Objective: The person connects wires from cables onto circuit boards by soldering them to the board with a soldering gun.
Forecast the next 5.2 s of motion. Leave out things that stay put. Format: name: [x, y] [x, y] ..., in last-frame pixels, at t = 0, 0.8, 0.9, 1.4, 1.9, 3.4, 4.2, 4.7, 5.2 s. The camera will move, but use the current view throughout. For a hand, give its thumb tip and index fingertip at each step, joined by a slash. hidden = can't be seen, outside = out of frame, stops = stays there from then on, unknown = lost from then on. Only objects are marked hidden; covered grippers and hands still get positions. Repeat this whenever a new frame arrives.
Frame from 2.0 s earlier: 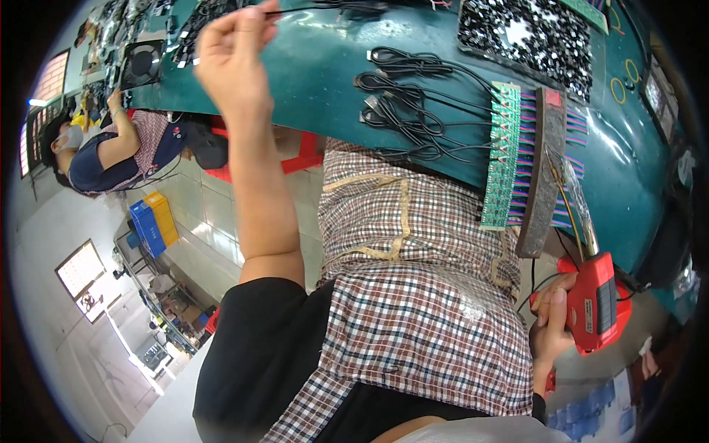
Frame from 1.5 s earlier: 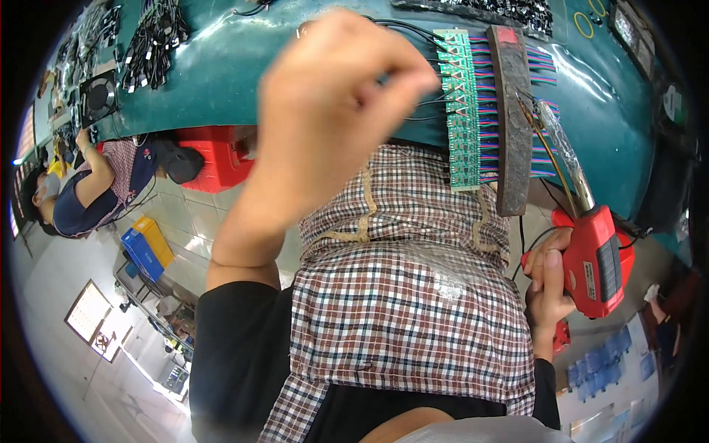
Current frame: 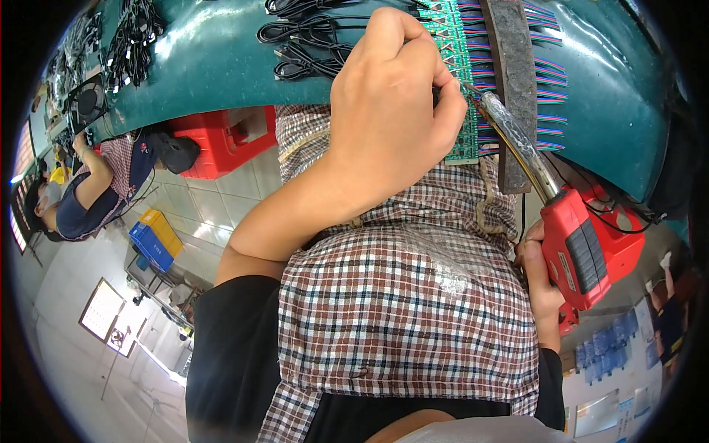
red soldering gun: [568, 227] [580, 232] [581, 235] [573, 237] [579, 239] [596, 234] [583, 241] [566, 237] [565, 234]
left hand: [446, 81]/[433, 79] [455, 75]/[436, 76] [446, 76]/[431, 70] [442, 75]/[432, 72] [443, 86]/[431, 83] [99, 15]/[97, 16] [443, 91]/[432, 84] [451, 92]/[440, 82] [451, 93]/[439, 83]
right hand: [523, 240]/[527, 236] [532, 241]/[535, 238] [532, 245]/[536, 237] [525, 251]/[529, 241] [530, 249]/[536, 246] [550, 238]/[550, 236] [532, 248]/[540, 242] [524, 250]/[528, 238] [518, 252]/[527, 241]

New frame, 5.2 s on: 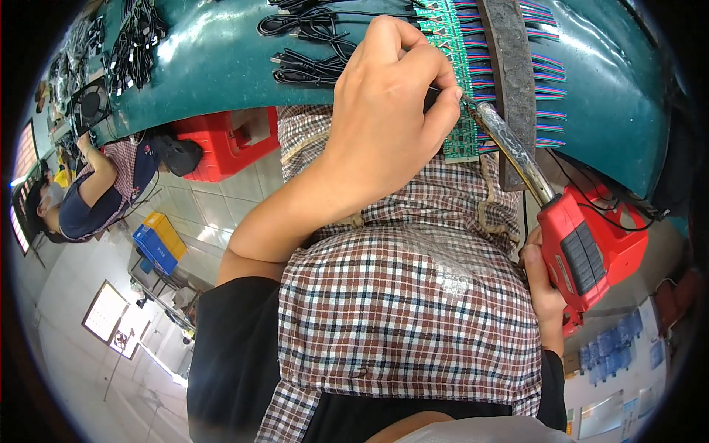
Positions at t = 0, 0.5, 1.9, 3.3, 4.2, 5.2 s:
red soldering gun: [567, 230] [577, 237] [577, 244] [600, 243] [567, 244] [581, 249]
right hand: [521, 249]/[529, 238] [526, 252]/[531, 237] [525, 260]/[531, 243] [554, 244]/[560, 230] [526, 258]/[526, 252] [531, 261]/[537, 257]

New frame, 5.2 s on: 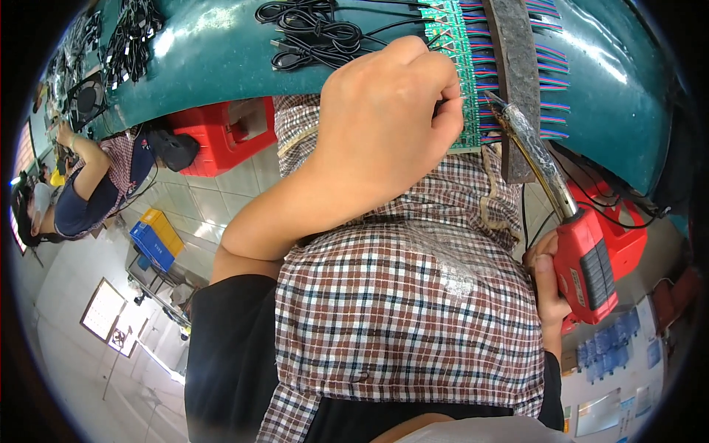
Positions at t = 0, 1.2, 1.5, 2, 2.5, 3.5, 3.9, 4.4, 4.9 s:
red soldering gun: [583, 246] [568, 242] [579, 250] [596, 247] [595, 230] [590, 224] [600, 222] [602, 148] [554, 150]
coiled black USB cable: hidden hidden hidden hidden hidden outside [388, 16] [495, 158] [463, 129]
left hand: [441, 94]/[437, 95] [444, 77]/[424, 77] [444, 80]/[424, 77] [438, 87]/[431, 84] outside outside outside/[357, 20] [491, 171]/[469, 185] [463, 170]/[463, 159]
right hand: [532, 257]/[539, 253] [517, 263]/[527, 242] [525, 261]/[532, 245] [550, 251]/[553, 249] [557, 239]/[560, 238] [550, 231]/[549, 233] [558, 222]/[555, 213] [507, 182]/[545, 132] [489, 179]/[526, 143]

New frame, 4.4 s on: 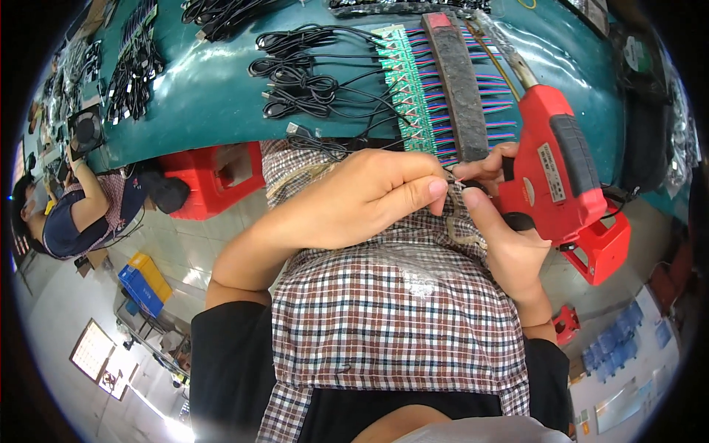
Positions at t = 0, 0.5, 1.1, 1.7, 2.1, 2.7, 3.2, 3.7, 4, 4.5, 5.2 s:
red soldering gun: [551, 144] [507, 159] [543, 235] [528, 226] [537, 232] [541, 234] [541, 237] [545, 238] [547, 240] [548, 245] [534, 239]
coiled black USB cable: [449, 177] [418, 157] [382, 135] [385, 136] [388, 136] [390, 135] [391, 137] [390, 138] [390, 138] [287, 130] [287, 125]
left hand: [444, 189]/[429, 207] [421, 194]/[419, 184] [404, 130]/[390, 132] [402, 131]/[388, 133] [401, 132]/[391, 133] [401, 132]/[392, 132] [405, 134]/[392, 135] [403, 133]/[392, 135] [403, 133]/[392, 135] [404, 133]/[392, 131] [396, 125]/[388, 127]
right hand: [464, 197]/[492, 144] [448, 199]/[478, 159] [497, 255]/[505, 232] [488, 248]/[491, 242] [495, 250]/[500, 243] [494, 252]/[501, 245] [496, 255]/[502, 248] [499, 254]/[505, 248] [501, 254]/[508, 248] [502, 263]/[509, 249] [492, 262]/[497, 253]

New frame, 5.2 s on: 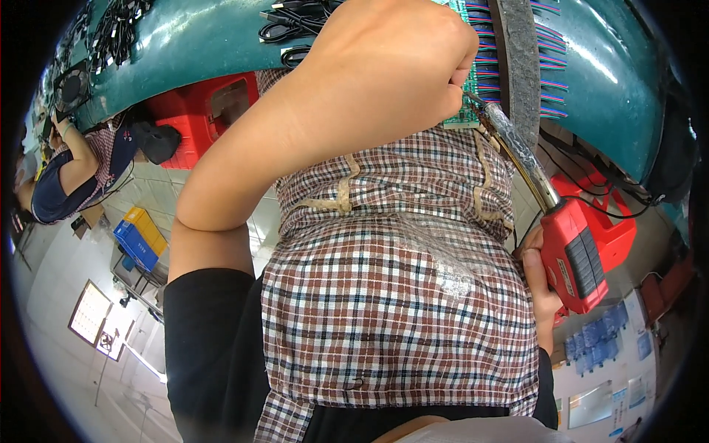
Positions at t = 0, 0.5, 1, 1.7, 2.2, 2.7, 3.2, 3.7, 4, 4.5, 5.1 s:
red soldering gun: [569, 237] [581, 242] [587, 236] [597, 236] [621, 151] [630, 145] [622, 147] [623, 228] [582, 247] [560, 232] [568, 238]
coiled black USB cable: hidden hidden hidden hidden [450, 129] [453, 133] [453, 134] [423, 101] [426, 98] stops
left hand: [445, 72]/[434, 72] [448, 73]/[442, 70] [422, 6]/outside unknown
right hand: [520, 253]/[529, 244] [529, 250]/[533, 235] [542, 244]/[549, 241] [549, 238]/[556, 231] [493, 157]/[539, 118] [519, 157]/[567, 121] [502, 158]/[557, 114] [561, 221]/[588, 190] [528, 252]/[549, 223] [518, 250]/[521, 235] [515, 251]/[523, 231]

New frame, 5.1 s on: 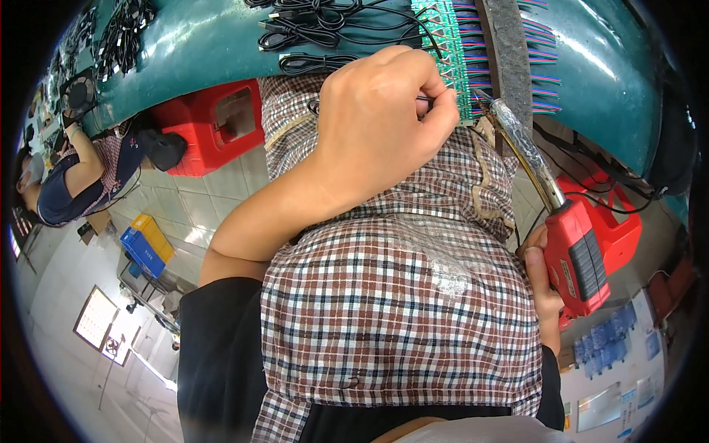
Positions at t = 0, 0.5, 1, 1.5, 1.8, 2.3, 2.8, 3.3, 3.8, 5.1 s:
red soldering gun: [573, 238] [578, 245] [570, 243] [567, 241] [566, 238] [566, 239] [575, 245] [586, 245] [611, 236] [613, 226]
coiled black USB cable: [423, 99] [425, 95] [430, 91] hidden hidden hidden hidden hidden hidden [374, 95]
right hand: [520, 252]/[527, 232] [527, 253]/[537, 247] [523, 256]/[531, 245] [518, 261]/[527, 248] [517, 260]/[526, 251] [518, 261]/[523, 246] [523, 258]/[531, 249] [535, 252]/[542, 249] [565, 235]/[566, 235] [567, 227]/[567, 223]

